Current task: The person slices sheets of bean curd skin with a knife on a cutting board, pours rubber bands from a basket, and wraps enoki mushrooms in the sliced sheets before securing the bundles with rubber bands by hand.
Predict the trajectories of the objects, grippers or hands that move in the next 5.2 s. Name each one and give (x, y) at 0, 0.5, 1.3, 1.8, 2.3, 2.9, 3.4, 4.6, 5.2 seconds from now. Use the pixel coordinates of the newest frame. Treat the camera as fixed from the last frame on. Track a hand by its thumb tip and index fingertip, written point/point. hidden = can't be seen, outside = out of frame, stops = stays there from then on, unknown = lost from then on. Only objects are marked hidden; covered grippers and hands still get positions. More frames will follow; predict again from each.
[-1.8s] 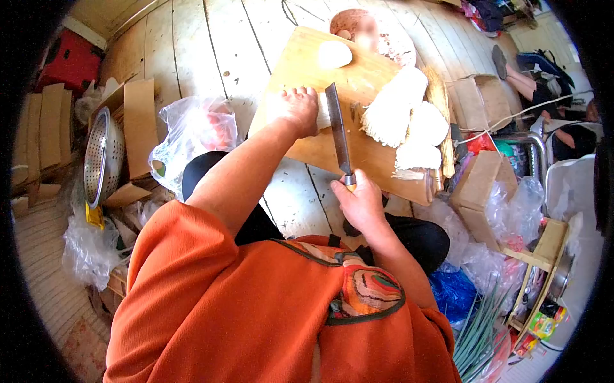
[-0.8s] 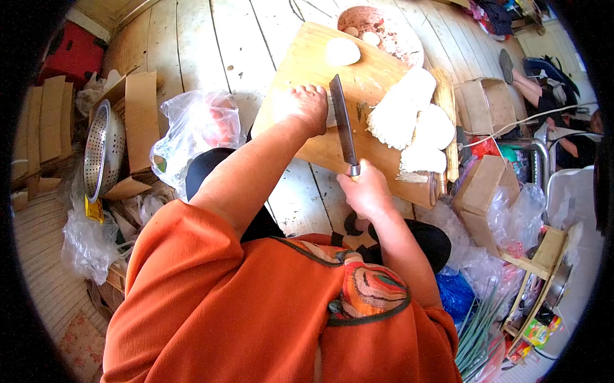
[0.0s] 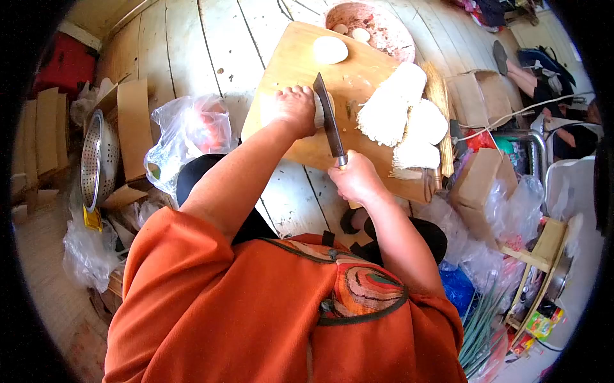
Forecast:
cleaver with wooden handle: (330, 121) (318, 96) (321, 51) (360, 22) (457, 142) (449, 266) (437, 270) outside outside
large enoki mushroom cluster: (297, 109) (297, 109) (297, 109) (297, 109) (308, 120) (318, 147) stops
round enoki root end: hidden (330, 104) (344, 55) hidden hidden hidden hidden hidden hidden
left hand: (310, 132)/(300, 102) (316, 126)/(301, 94) (311, 124)/(298, 93) (311, 124)/(299, 94) (319, 130)/(300, 100) (333, 142)/(312, 102) (296, 139)/(290, 128) (291, 157)/(286, 146) (295, 168)/(286, 157)
right hand: (333, 170)/(341, 174) (328, 142)/(327, 146) (350, 81)/(352, 78) (367, 59)/(375, 63) (449, 195)/(454, 188) (429, 283)/(434, 282) (417, 286)/(423, 286) outside (428, 371)/(435, 370)

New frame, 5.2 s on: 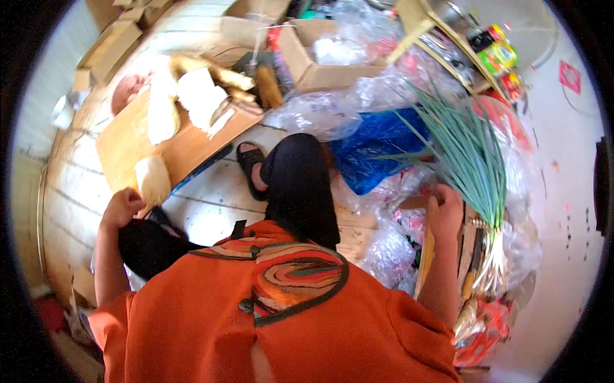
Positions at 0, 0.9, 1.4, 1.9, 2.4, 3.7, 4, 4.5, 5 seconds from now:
wire basket of rubber bands: (317, 161) (317, 161) (317, 161) (317, 161) (315, 166) (315, 124) (267, 53) (172, 150) (207, 156)
left hand: (141, 204)/(136, 205) (152, 175)/(127, 171) (156, 164)/(145, 163) (139, 170)/(115, 166) (123, 217)/(107, 203) (116, 202)/(104, 192) (116, 180)/(115, 166) (171, 195)/(152, 182) (187, 200)/(166, 179)
right hand: (435, 198)/(441, 189) (168, 180)/(173, 173) (223, 118)/(220, 108) (308, 188)/(312, 181) (310, 192)/(313, 186) (359, 139)/(361, 132) (302, 90)/(300, 76) (213, 181)/(206, 173) (162, 175)/(149, 163)

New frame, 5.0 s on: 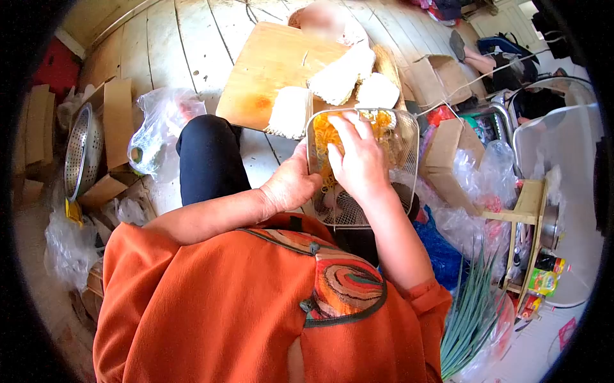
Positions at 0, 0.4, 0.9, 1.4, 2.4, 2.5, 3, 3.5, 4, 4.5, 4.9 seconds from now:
wire basket of rubber bands: (363, 167) (356, 168) (356, 172) (353, 175) (344, 147) (336, 136) (218, 50) (107, 142) (124, 150) (146, 127) (136, 126)
handful of yellow rubber bands: hidden hidden hidden (338, 146) (371, 117) (384, 112) (384, 120) (347, 126) stops
left hand: (316, 178)/(313, 138) (310, 179)/(311, 140) (308, 182)/(309, 150) (308, 183)/(307, 151) (308, 164)/(299, 129) (302, 154)/(299, 123) (193, 71)/(189, 61) (114, 176)/(113, 171) (132, 176)/(135, 171) (151, 145)/(152, 144) (141, 143)/(143, 141)
right hand: (333, 145)/(335, 123) (343, 156)/(343, 144) (331, 153)/(334, 125) (337, 147)/(337, 138) (370, 122)/(373, 111) (391, 115)/(391, 102) (389, 123)/(390, 116) (346, 128)/(350, 123) (344, 135)/(354, 124) (342, 143)/(347, 128) (338, 147)/(342, 133)

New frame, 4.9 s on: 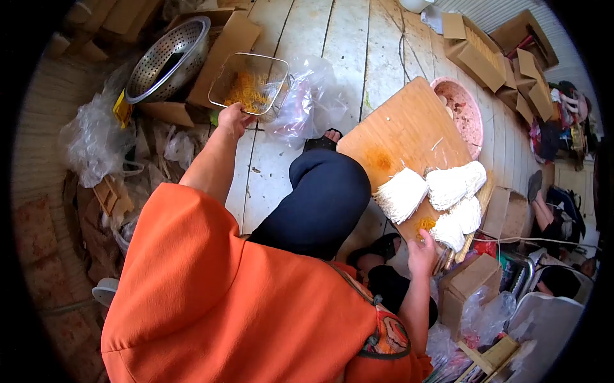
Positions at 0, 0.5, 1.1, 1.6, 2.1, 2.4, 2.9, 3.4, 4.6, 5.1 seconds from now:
large enoki mushroom cluster: (402, 195) (402, 195) (402, 195) (402, 195) (408, 196) (403, 195) (409, 173) stops
wire basket of rubber bands: (248, 85) (265, 94) stops
small enoki bundle: hidden hidden hidden hidden hidden (423, 206) (449, 195) (443, 205) (432, 186) (412, 176)
thin strip of enoki: hidden hidden hidden hidden hidden hidden hidden hidden (419, 220) (409, 190)
left hand: (241, 104)/(244, 103) (238, 97)/(239, 109) (348, 111)/(355, 94) (403, 199)/(403, 195) (409, 203)/(406, 199) (407, 193)/(401, 190) (456, 204)/(454, 191) (466, 203)/(457, 201) (441, 184)/(440, 190) (416, 183)/(408, 178)
right hand: (411, 242)/(421, 231) (406, 244)/(415, 235) (433, 242)/(434, 235) (415, 216)/(417, 216) (409, 209)/(407, 212) (425, 210)/(417, 214) (437, 205)/(439, 202) (450, 210)/(450, 203) (414, 215)/(411, 220) (402, 189)/(396, 191)

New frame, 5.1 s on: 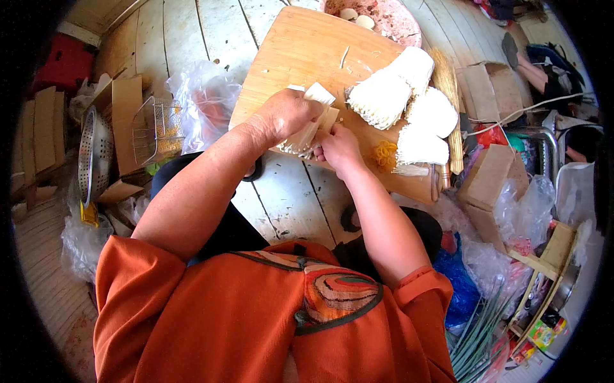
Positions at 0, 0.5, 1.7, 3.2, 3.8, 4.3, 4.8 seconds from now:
small enoki bundle: (309, 115) (329, 125) (360, 148) (348, 174) (352, 161) (339, 107) (336, 108)
thin strip of enoki: (326, 129) hidden (343, 126) stops
left hand: (316, 119)/(310, 118) (341, 126)/(349, 129) (365, 163)/(368, 144) (378, 179)/(373, 185) (373, 172)/(370, 169) (359, 107)/(352, 122) (352, 110)/(347, 118)
right hand: (319, 133)/(316, 138) (356, 131)/(357, 125) (377, 139)/(374, 133) (372, 150)/(372, 150) (372, 144)/(368, 141) (407, 136)/(404, 133) (389, 159)/(389, 152)

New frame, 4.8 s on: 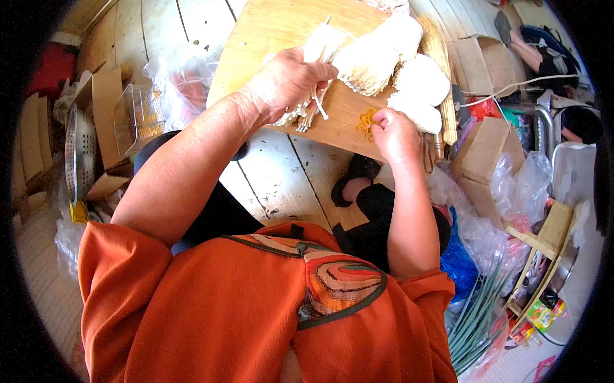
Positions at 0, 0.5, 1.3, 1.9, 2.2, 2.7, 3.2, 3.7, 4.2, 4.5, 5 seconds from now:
small enoki bundle: (316, 72) (315, 76) (334, 95) (335, 132) (339, 129) (285, 14) outside outside stops
thin strip of enoki: (324, 90) (324, 90) (324, 90) (324, 90) (324, 90) (324, 90) (324, 90) (324, 90) (313, 104) (312, 101) (310, 95)
left hand: (332, 72)/(328, 81) (339, 84)/(335, 83) (346, 106)/(343, 98) (330, 154)/(331, 144) (334, 145)/(341, 120) (280, 20)/(283, 8) (289, 6)/outside outside (277, 95)/(277, 90) (273, 94)/(276, 90) (278, 103)/(281, 100)
right hand: (377, 127)/(377, 120) (370, 122)/(370, 119) (369, 119)/(357, 121) (339, 135)/(343, 122) (340, 140)/(339, 128) (366, 111)/(372, 94) (322, 164)/(323, 139) (322, 155)/(324, 133) (306, 98)/(320, 88) (287, 102)/(301, 108) (310, 96)/(313, 104)

